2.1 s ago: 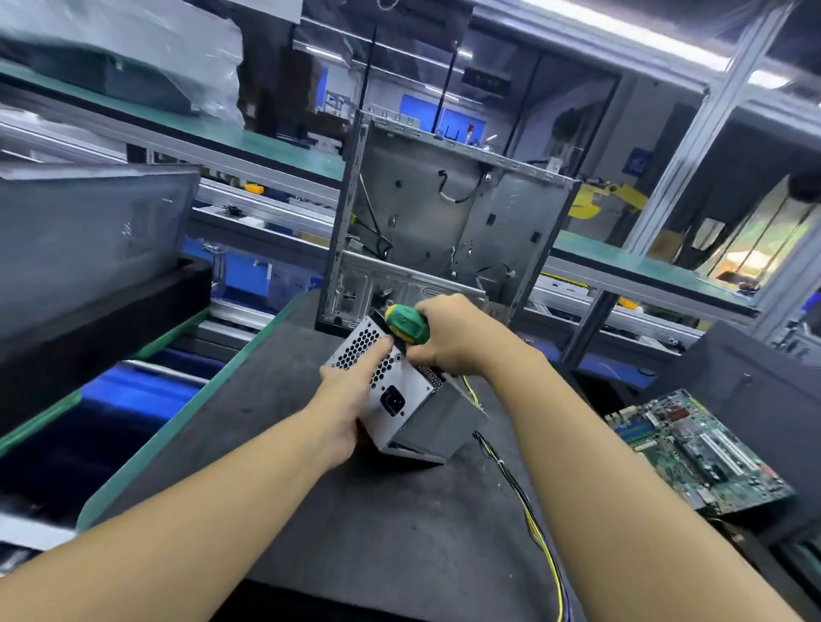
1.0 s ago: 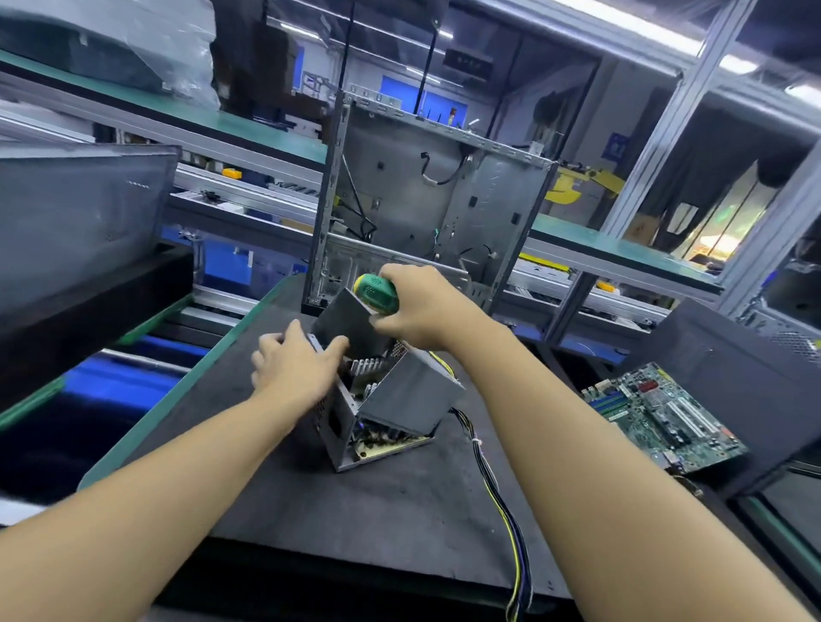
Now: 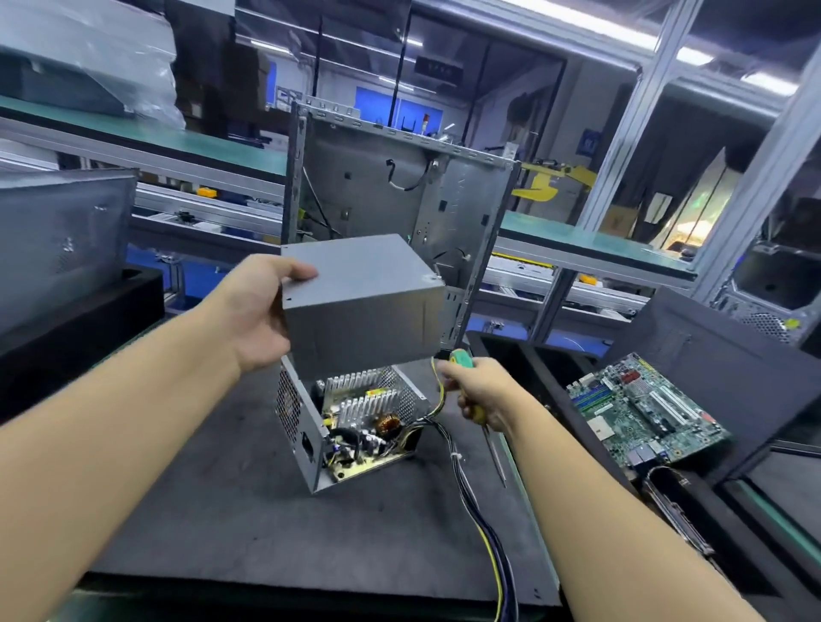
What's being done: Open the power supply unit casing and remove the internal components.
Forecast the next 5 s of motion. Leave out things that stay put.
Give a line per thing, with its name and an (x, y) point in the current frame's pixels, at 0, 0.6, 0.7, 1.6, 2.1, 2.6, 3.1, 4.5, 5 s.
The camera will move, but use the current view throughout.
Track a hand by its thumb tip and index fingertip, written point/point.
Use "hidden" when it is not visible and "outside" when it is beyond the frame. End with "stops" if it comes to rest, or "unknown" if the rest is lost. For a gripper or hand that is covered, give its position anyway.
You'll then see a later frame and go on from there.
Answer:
power supply base with circuit board and cables: (357, 423) (357, 423) (357, 423) (357, 423) (357, 423) (350, 435) (340, 435) (316, 409) (317, 402)
grey metal power supply cover: (366, 301) (584, 360) (613, 384) (579, 430) (572, 441) stops
green and yellow screwdriver: (472, 398) (644, 353) (673, 366) (664, 473) (544, 353) (436, 372) (412, 400) (409, 393) (409, 393)
black cooling fan: (317, 392) (317, 392) (317, 392) (317, 392) (311, 390) (305, 389) (300, 387) (298, 406) (298, 406)
left hand: (320, 275)/(334, 279) (526, 382)/(559, 342) (543, 407)/(577, 373) (596, 479)/(591, 479) (499, 353)/(458, 372) (316, 424)/(343, 360) (299, 409)/(324, 359) (329, 476)/(320, 369) (307, 480)/(317, 388)
right hand: (439, 368)/(449, 375) (613, 318)/(618, 336) (634, 338)/(646, 358) (626, 436)/(639, 444) (526, 354)/(545, 361) (403, 330)/(416, 346) (403, 402)/(415, 386) (306, 470)/(314, 465) (303, 462)/(311, 458)

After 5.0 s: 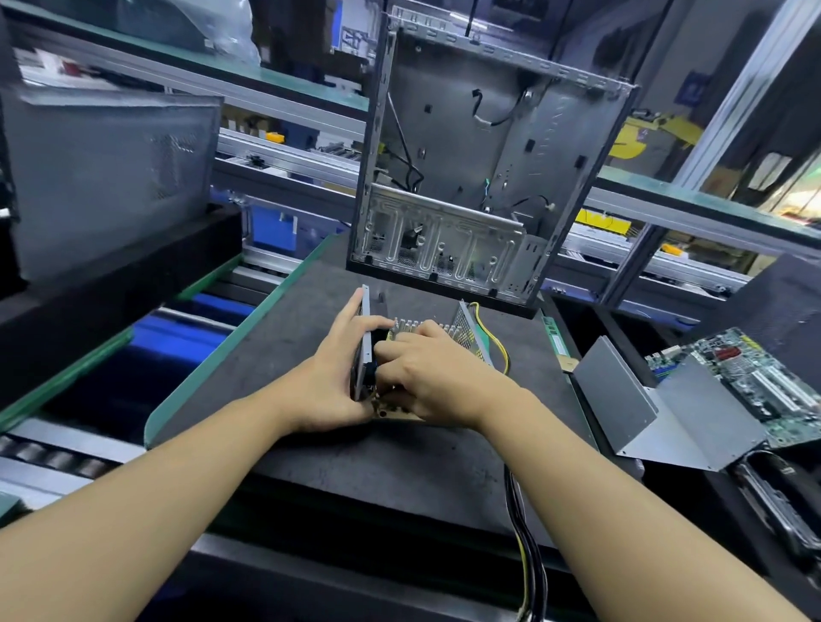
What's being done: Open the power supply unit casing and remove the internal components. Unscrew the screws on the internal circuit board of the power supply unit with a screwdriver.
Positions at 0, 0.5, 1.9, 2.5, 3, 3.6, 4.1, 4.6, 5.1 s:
power supply base with circuit board and cables: (404, 333) (402, 340) (418, 363) (427, 355) (456, 365) (456, 365) (456, 365) (435, 364) (427, 366)
green and yellow screwdriver: (481, 337) (481, 337) (481, 337) (481, 337) (481, 337) (481, 337) (481, 337) (483, 335) (508, 326)
black cooling fan: (380, 337) (380, 337) (385, 313) (424, 242) (548, 260) (684, 389) (659, 410) stops
left hand: (385, 410)/(399, 322) (383, 408)/(399, 322) (387, 372)/(378, 287) (395, 365)/(370, 281) (524, 263)/(511, 237) (641, 362)/(641, 336) (512, 304)/(524, 313) (428, 311)/(397, 330) (439, 373)/(425, 318)
right hand: (380, 394)/(386, 391) (396, 388)/(394, 386) (369, 343)/(358, 277) (416, 258)/(427, 199) (555, 288)/(564, 227) (705, 413)/(671, 357) (630, 354)/(606, 311) (489, 346)/(496, 347) (501, 312)/(499, 311)

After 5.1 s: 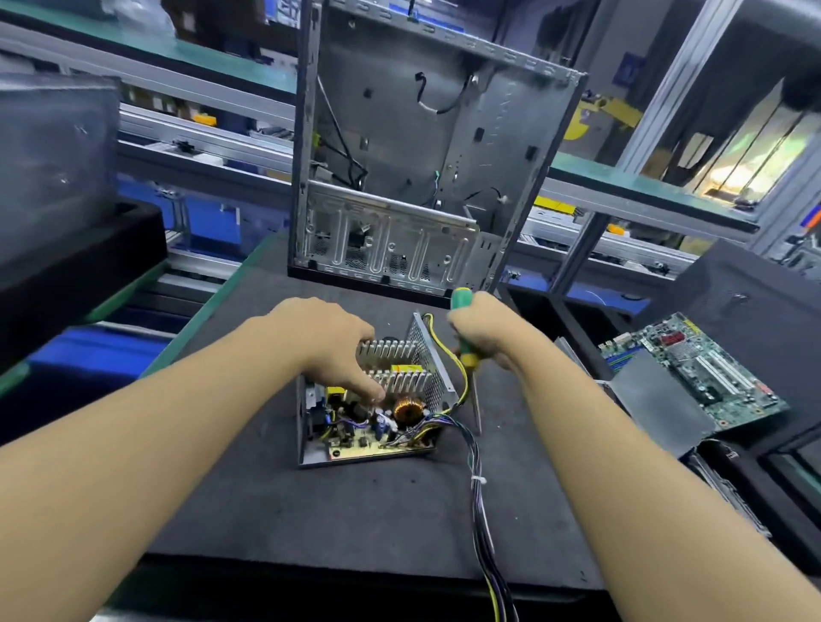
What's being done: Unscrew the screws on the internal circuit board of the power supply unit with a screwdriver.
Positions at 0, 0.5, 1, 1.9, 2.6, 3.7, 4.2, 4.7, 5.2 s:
power supply base with circuit board and cables: (375, 408) (362, 413) (365, 414) (358, 415) (361, 418) (356, 413) (358, 409) stops
green and yellow screwdriver: (466, 336) (425, 324) (415, 356) (412, 359) (396, 342) (396, 355) stops
left hand: (393, 398)/(377, 332) (390, 367)/(324, 319) (387, 351)/(372, 339) (384, 355)/(392, 347) (401, 387)/(410, 368) (396, 391)/(402, 366) (404, 387)/(411, 354) (392, 382)/(406, 361) (392, 377)/(409, 355)
right hand: (457, 320)/(456, 318) (405, 244)/(425, 269) (398, 281)/(416, 310) (396, 277)/(409, 310) (377, 310)/(381, 304) (342, 306)/(393, 289) (372, 336)/(396, 300) (368, 322)/(394, 301) (374, 321)/(392, 304)

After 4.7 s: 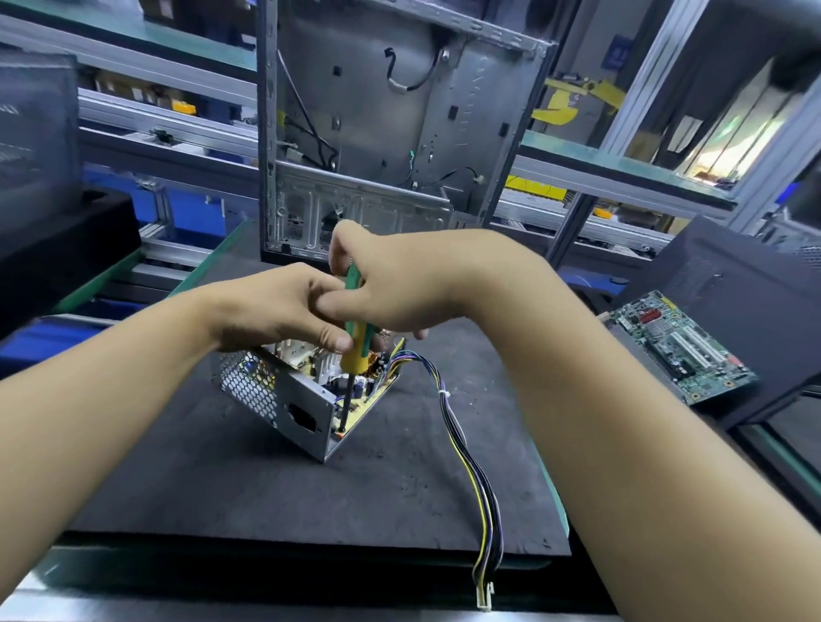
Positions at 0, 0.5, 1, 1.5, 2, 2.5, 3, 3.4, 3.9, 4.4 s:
green and yellow screwdriver: (357, 333) (357, 328) (360, 327) (361, 330) (360, 327) (358, 330) (365, 344) (372, 342) (430, 300) (531, 281)
left hand: (351, 358)/(368, 338) (351, 353)/(370, 331) (352, 354)/(373, 336) (359, 358)/(374, 331) (362, 366)/(375, 334) (361, 370)/(381, 331) (370, 388)/(394, 347) (368, 401)/(400, 356) (366, 416)/(383, 397) (431, 401)/(434, 400)
right hand: (319, 295)/(349, 275) (326, 294)/(346, 278) (332, 290)/(340, 278) (322, 292)/(361, 280) (306, 273)/(380, 295) (321, 263)/(366, 289) (340, 282)/(358, 285) (341, 287)/(360, 279) (411, 264)/(420, 263) (524, 235)/(529, 238)

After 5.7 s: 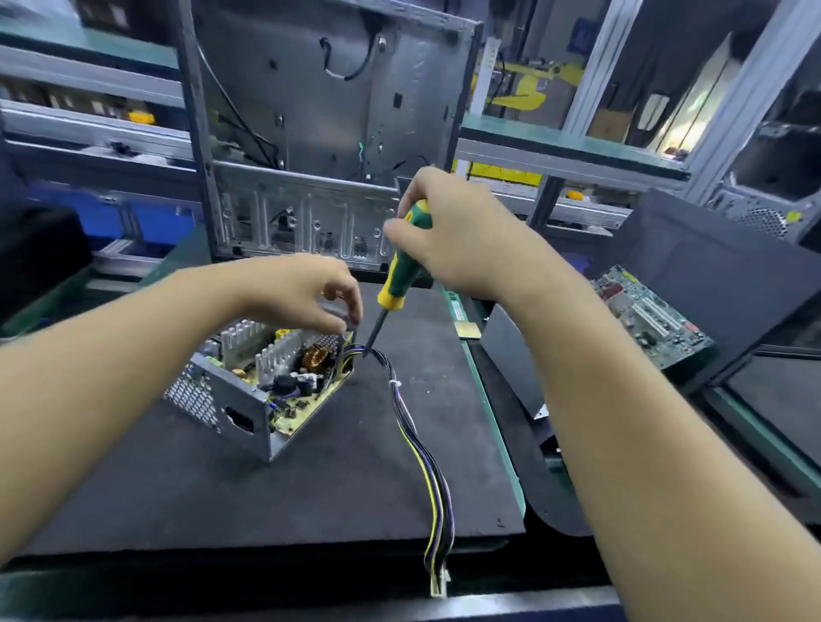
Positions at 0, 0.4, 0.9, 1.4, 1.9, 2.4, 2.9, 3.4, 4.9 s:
power supply base with circuit board and cables: (267, 378) (267, 378) (269, 389) (262, 394) (257, 394) (249, 384) stops
green and yellow screwdriver: (403, 267) (434, 245) (421, 275) (384, 303) (379, 306) (353, 310) (323, 321) (309, 327) (331, 315)
left hand: (342, 338)/(360, 331) (350, 383)/(377, 354) (356, 355)/(375, 351) (370, 375)/(337, 396) (319, 380)/(320, 368) (313, 355)/(369, 324) (310, 346)/(319, 333) (320, 352)/(305, 350) (340, 352)/(343, 353)
right hand: (387, 216)/(403, 217) (426, 194)/(439, 197) (410, 230)/(420, 232) (377, 264)/(388, 264) (369, 272)/(382, 273) (337, 285)/(347, 278) (298, 306)/(306, 294) (282, 315)/(289, 300) (285, 271)/(349, 262)

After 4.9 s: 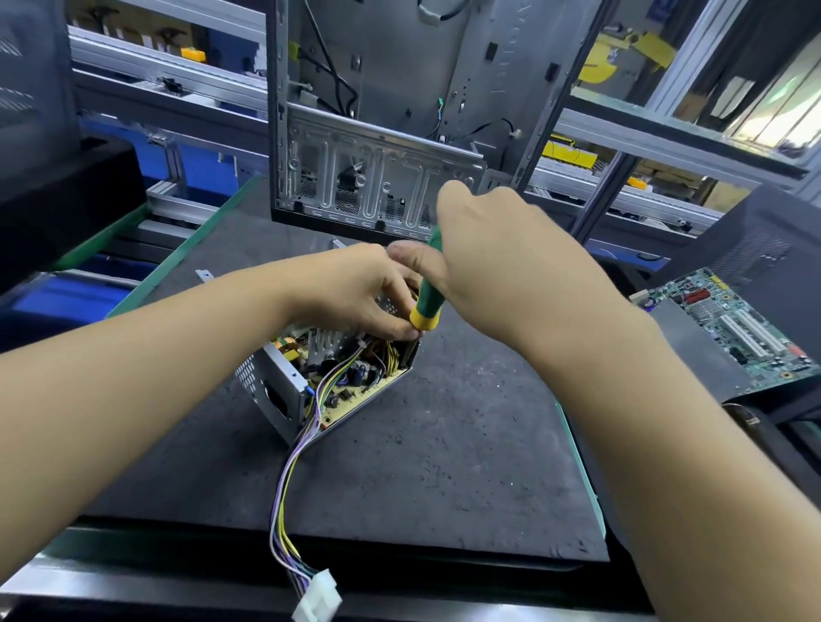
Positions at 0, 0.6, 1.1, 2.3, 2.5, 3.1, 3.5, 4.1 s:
green and yellow screwdriver: (430, 295) (420, 288) (428, 277) stops
left hand: (419, 334)/(422, 335) (417, 332)/(409, 338) (423, 324)/(415, 315) (428, 306)/(448, 281) (420, 308)/(442, 291) (425, 313)/(437, 290) (419, 305)/(443, 285) (422, 305)/(443, 291)
right hand: (386, 238)/(457, 235) (390, 241)/(420, 230) (414, 256)/(420, 252) (409, 223)/(433, 241) (416, 241)/(418, 248) (416, 257)/(418, 247) (436, 248)/(420, 255) (421, 257)/(417, 251)

